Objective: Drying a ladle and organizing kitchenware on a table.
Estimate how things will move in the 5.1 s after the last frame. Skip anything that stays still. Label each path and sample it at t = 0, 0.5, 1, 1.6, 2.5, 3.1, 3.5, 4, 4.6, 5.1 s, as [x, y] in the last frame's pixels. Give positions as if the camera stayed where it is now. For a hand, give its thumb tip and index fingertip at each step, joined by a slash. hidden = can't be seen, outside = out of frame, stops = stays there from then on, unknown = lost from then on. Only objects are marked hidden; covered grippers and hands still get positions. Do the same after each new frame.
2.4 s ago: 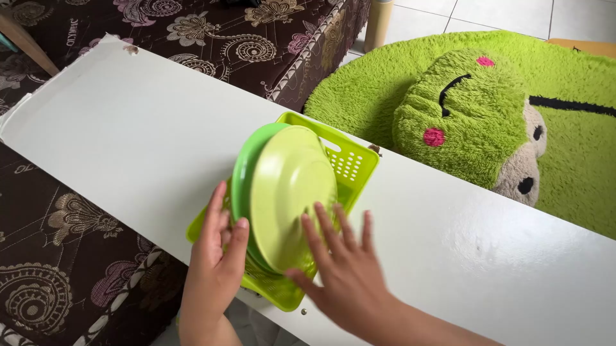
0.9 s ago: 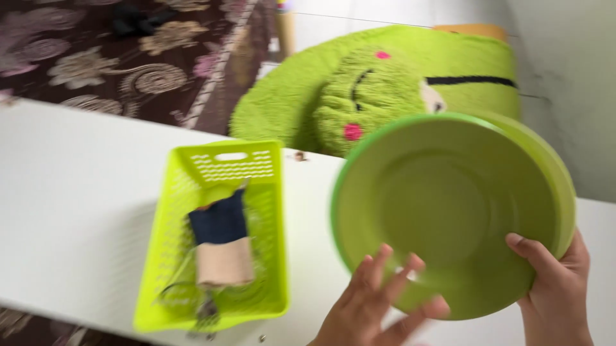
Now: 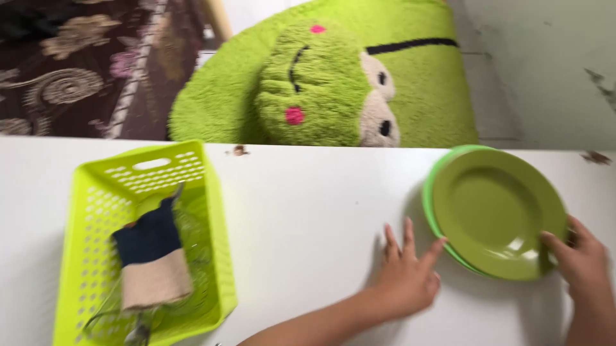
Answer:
navy, brown and beige cloth: [152, 256] [152, 256] [109, 260] [376, 253] [387, 250] [357, 265] stops
tall clear glass mug: [111, 312] [111, 312] [111, 312] [111, 312] [134, 287] [289, 252] [396, 177] [448, 177] [439, 168] [439, 168]
metal fork: [138, 329] [138, 329] [138, 329] [138, 329] [146, 305] [287, 297] [397, 140] [460, 172] [463, 154] [463, 154]
clear glass cup: hidden hidden [159, 236] [159, 236] [159, 236] [159, 236] [159, 236] [159, 236] [191, 236] [315, 290]
left hand: [434, 277]/[436, 235] [202, 284]/[201, 266] [128, 265]/[133, 249] [306, 315]/[299, 271] [123, 280]/[145, 262] [290, 227]/[301, 197] [280, 242]/[278, 196] [180, 324]/[147, 254] [187, 266]/[196, 217] [275, 317]/[282, 296]

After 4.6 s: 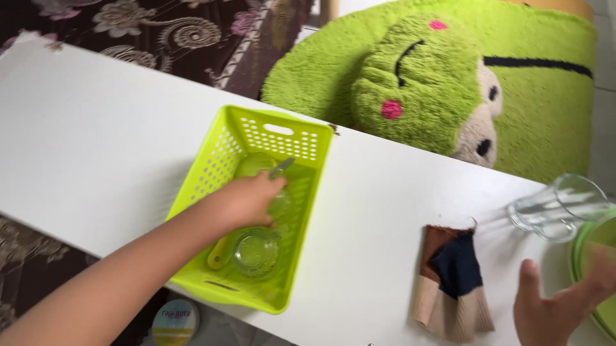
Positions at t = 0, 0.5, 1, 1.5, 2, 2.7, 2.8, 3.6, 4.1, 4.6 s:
clear glass cup: [276, 202] [370, 283] [522, 251] [544, 242] [548, 251] stops
patterned glass teacup: [256, 252] [256, 252] [256, 252] [256, 252] [263, 260] [377, 324] [472, 334] [504, 199] [500, 205] [500, 205]
metal spoon: [279, 170] [279, 170] [279, 170] [279, 170] [279, 170] [279, 170] [279, 170] [279, 170] [281, 199] [272, 200]
left hand: [264, 228]/[277, 185] [324, 297]/[332, 279] outside/[426, 306] [410, 331]/[441, 330] [272, 280]/[284, 231] [348, 316]/[357, 294] outside/[442, 300] outside/[420, 296] [257, 208]/[258, 194] [250, 218]/[243, 216]
right hand: [529, 259]/[595, 253] outside/[454, 277] [488, 274]/[528, 222] [506, 264]/[558, 225] [523, 277]/[569, 251] outside/[476, 306] outside/[499, 294] [467, 211]/[515, 176] [482, 254]/[531, 222] [495, 260]/[524, 243]

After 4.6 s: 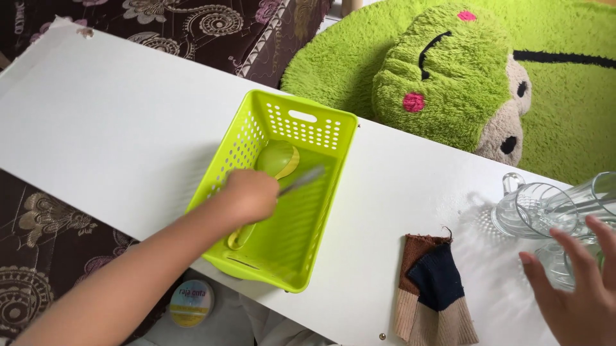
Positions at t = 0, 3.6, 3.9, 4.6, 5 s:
lime green plastic basket: [274, 190] [274, 190] [274, 190] [274, 190] [256, 181]
metal spoon: [294, 185] outside stops
green plastic ladle: [274, 160] outside outside outside outside
yellow plastic ladle: [283, 171] outside outside outside outside
left hand: [270, 203]/[264, 200] [461, 318]/[474, 271] [425, 320]/[434, 287] [375, 271]/[372, 233] [280, 258]/[302, 226]
right hand: [526, 261]/[560, 245] outside outside outside [472, 277]/[491, 247]

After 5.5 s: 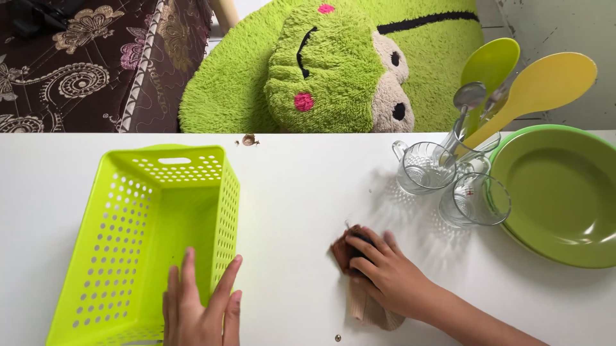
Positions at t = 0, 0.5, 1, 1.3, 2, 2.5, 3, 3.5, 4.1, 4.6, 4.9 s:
navy, brown and beige cloth: [361, 271] [545, 196] [567, 151] [544, 195] [388, 230] [368, 238] [381, 235] [376, 228] [365, 223] [368, 223] [375, 233]
yellow plastic ladle: [529, 98] [529, 98] [563, 87] [554, 139] [342, 236] [352, 241] [365, 258] [361, 255] [346, 255] [352, 254] [362, 254]
left hand: [233, 296]/[234, 261] [346, 324]/[359, 307] [370, 312]/[389, 311] [397, 294]/[426, 271] [344, 223]/[362, 241] [355, 231]/[374, 246] [371, 254]/[374, 263] [366, 252]/[369, 254] [343, 225]/[367, 237] [348, 233]/[364, 236] [360, 243]/[364, 254]
right hand: [355, 285]/[354, 263] [562, 144]/[591, 127] outside/[609, 92] [582, 179]/[591, 164] [416, 226]/[406, 209] [376, 219]/[371, 196] [390, 216]/[378, 205] [386, 216]/[373, 200] [370, 223]/[362, 208] [373, 225]/[363, 211] [386, 217]/[372, 204]

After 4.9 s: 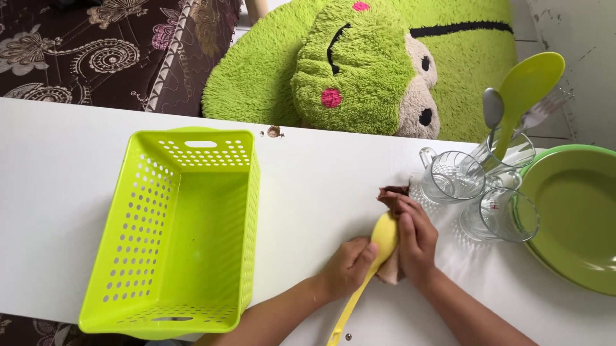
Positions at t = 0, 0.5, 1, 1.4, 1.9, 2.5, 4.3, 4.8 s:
lime green plastic basket: [177, 231] [177, 231] [177, 231] [177, 231] [177, 231] [177, 231] [120, 219] [168, 231]
navy, brown and beige cloth: [393, 235] [398, 229] [388, 241] [391, 242] [389, 243] [396, 255] [403, 260] [405, 262]
yellow plastic ladle: [375, 255] [383, 257] [376, 261] [378, 259] [375, 263] [379, 265] [375, 272] [375, 273]
left hand: [372, 244]/[374, 255] [383, 253]/[375, 262] [377, 248]/[375, 258] [376, 253]/[376, 261] [374, 255]/[376, 260] [377, 262]/[372, 263] outside [243, 300]/[216, 319]
right hand: [403, 220]/[389, 206] [405, 214]/[392, 206] [393, 221]/[382, 205] [393, 220]/[379, 211] [389, 226]/[377, 212] [389, 229]/[384, 217] [395, 229]/[391, 226] [397, 230]/[392, 227]

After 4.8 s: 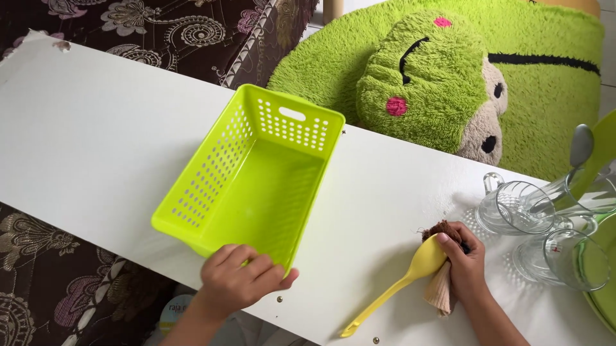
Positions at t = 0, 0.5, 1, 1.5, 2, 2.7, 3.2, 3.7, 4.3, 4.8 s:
navy, brown and beige cloth: [444, 269] [435, 270] [458, 226] [441, 243] [423, 252] [434, 252] [435, 245] [431, 252] [418, 259] [418, 255]
yellow plastic ladle: [410, 274] [406, 269] [420, 246] [405, 249] [414, 260] [417, 273] [415, 272] [417, 280] [402, 300] [407, 289]
left hand: [294, 261]/[268, 273] [390, 300]/[391, 260] [423, 252]/[434, 241] [413, 245]/[411, 247] [410, 253]/[421, 246] [418, 265]/[414, 264] [413, 272]/[409, 270] [418, 279]/[413, 275] [416, 278]/[413, 273] [413, 276]/[419, 265]
right hand: [441, 235]/[436, 232] [438, 237]/[433, 233] [459, 234]/[456, 214] [447, 242]/[464, 222] [411, 262]/[414, 241] [443, 248]/[436, 231] [442, 250]/[434, 235] [442, 250]/[428, 238] [423, 263]/[415, 252] [428, 266]/[417, 252]

